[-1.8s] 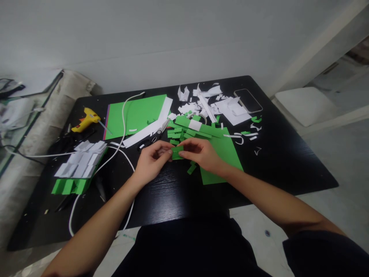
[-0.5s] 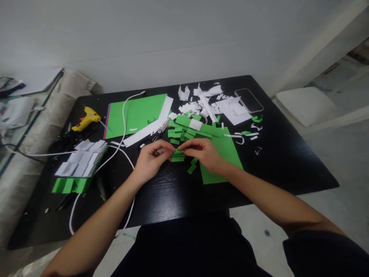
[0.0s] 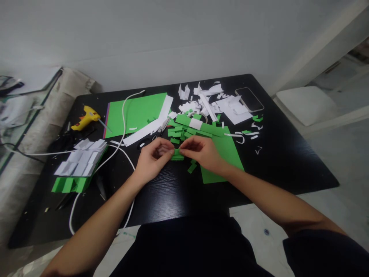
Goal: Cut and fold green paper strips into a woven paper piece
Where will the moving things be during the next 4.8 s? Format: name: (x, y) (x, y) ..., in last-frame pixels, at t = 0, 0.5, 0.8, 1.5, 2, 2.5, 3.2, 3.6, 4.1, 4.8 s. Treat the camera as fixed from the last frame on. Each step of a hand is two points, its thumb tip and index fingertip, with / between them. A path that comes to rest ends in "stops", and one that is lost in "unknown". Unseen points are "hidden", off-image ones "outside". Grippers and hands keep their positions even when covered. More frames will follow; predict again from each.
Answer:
left hand: (174, 151)/(174, 149) (177, 152)/(176, 151) (177, 152)/(176, 151) (177, 153)/(175, 152) (178, 158)/(176, 145) (180, 158)/(177, 148) (177, 152)/(173, 147) (179, 155)/(176, 144) (176, 150)/(173, 148) (175, 148)/(175, 155)

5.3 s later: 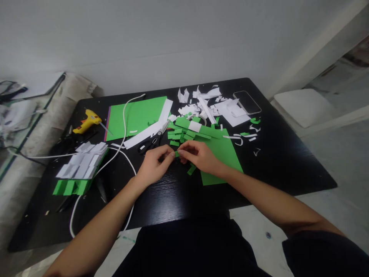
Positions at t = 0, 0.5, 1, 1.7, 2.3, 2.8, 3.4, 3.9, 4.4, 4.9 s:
left hand: (175, 153)/(174, 160) (175, 153)/(175, 160) (176, 156)/(175, 160) (174, 153)/(174, 158) (176, 154)/(179, 148) (177, 155)/(176, 147) (177, 155)/(177, 148) (176, 153)/(175, 148) (176, 154)/(176, 149) (177, 155)/(173, 152)
right hand: (176, 152)/(179, 153) (177, 153)/(179, 154) (176, 157)/(179, 157) (178, 155)/(180, 157) (176, 157)/(179, 150) (178, 153)/(176, 147) (179, 152)/(173, 146) (180, 150)/(175, 144) (178, 153)/(176, 147) (177, 152)/(181, 150)

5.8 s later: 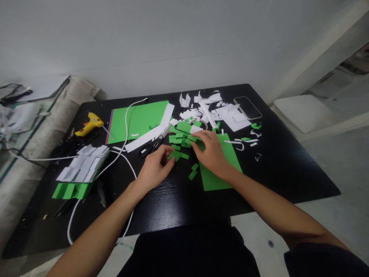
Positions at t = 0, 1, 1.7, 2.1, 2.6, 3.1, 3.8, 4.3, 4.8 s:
small green paper strip: (188, 142) (182, 149) hidden hidden hidden hidden hidden hidden hidden
left hand: (173, 158)/(173, 153) (173, 156)/(171, 151) (176, 157)/(177, 152) (177, 158)/(175, 151) (177, 158)/(176, 158) (173, 157)/(172, 157) (175, 157)/(173, 157) (170, 152)/(169, 148) (170, 149)/(168, 146)
right hand: (194, 141)/(190, 137) (185, 150)/(184, 146) (180, 159)/(177, 152) (180, 158)/(179, 153) (179, 159)/(179, 155) (181, 156)/(177, 147) (181, 155)/(174, 145) (186, 146)/(187, 142) (186, 149)/(184, 151)

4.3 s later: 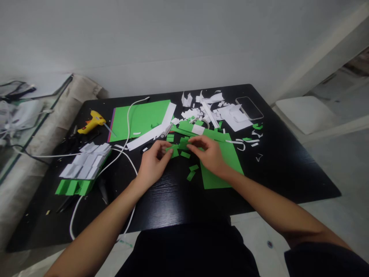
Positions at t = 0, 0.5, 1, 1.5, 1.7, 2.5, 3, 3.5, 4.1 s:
stack of small green paper strips: (172, 152) (172, 150) (175, 152) (178, 152) (178, 151) (178, 152) (176, 156) (181, 154) (182, 157)
left hand: (172, 150)/(171, 147) (172, 147)/(170, 144) (174, 150)/(175, 144) (175, 150)/(174, 148) (175, 150)/(174, 149) (174, 151)/(174, 145) (179, 161)/(182, 151) (178, 160)/(187, 145) (184, 165)/(189, 145)
right hand: (188, 145)/(189, 141) (187, 148)/(186, 150) (185, 150)/(184, 148) (184, 153)/(182, 144) (183, 155)/(185, 147) (181, 156)/(180, 149) (181, 157)/(186, 152) (185, 150)/(186, 147) (183, 154)/(184, 150)

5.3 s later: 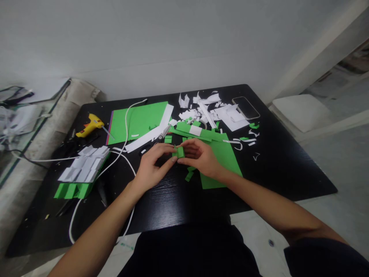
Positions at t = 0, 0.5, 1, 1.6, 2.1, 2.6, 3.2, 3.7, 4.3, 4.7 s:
stack of small green paper strips: (179, 152) (175, 155) (169, 152) (172, 153) (176, 154) stops
small green paper strip: hidden hidden (186, 144) (184, 146) (176, 149) hidden hidden hidden hidden hidden
left hand: (176, 158)/(179, 153) (175, 157)/(169, 148) (169, 152)/(168, 146) (173, 156)/(169, 148) (174, 157)/(171, 151) (174, 157)/(173, 152) (175, 157)/(174, 157) (181, 164)/(174, 162) (177, 161)/(175, 161) (178, 163)/(176, 162)
right hand: (177, 163)/(183, 147) (176, 165)/(176, 149) (188, 146)/(183, 145) (183, 150)/(184, 141) (182, 155)/(178, 151) (177, 161)/(176, 153) (179, 157)/(182, 150) (179, 159)/(177, 150) (178, 157)/(184, 151) (179, 155)/(181, 154)

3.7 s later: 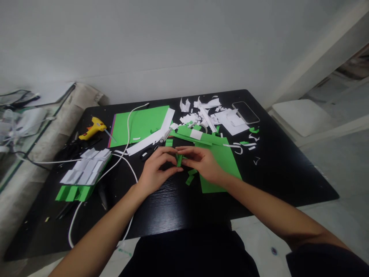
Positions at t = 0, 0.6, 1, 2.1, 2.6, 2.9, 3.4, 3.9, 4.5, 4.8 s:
left hand: (182, 168)/(176, 166) (178, 164)/(176, 164) (179, 166)/(177, 165) (181, 168)/(177, 163) (179, 168)/(179, 167) (179, 168)/(179, 166) (179, 169)/(178, 171) (180, 170)/(178, 173) (182, 170)/(177, 170) (181, 168)/(178, 167)
right hand: (180, 163)/(178, 154) (180, 161)/(185, 155) (180, 159)/(182, 158) (180, 162)/(182, 159) (180, 162)/(181, 160) (180, 163)/(180, 161) (179, 165)/(178, 162) (179, 165)/(179, 163) (179, 163)/(183, 162) (179, 162)/(182, 161)

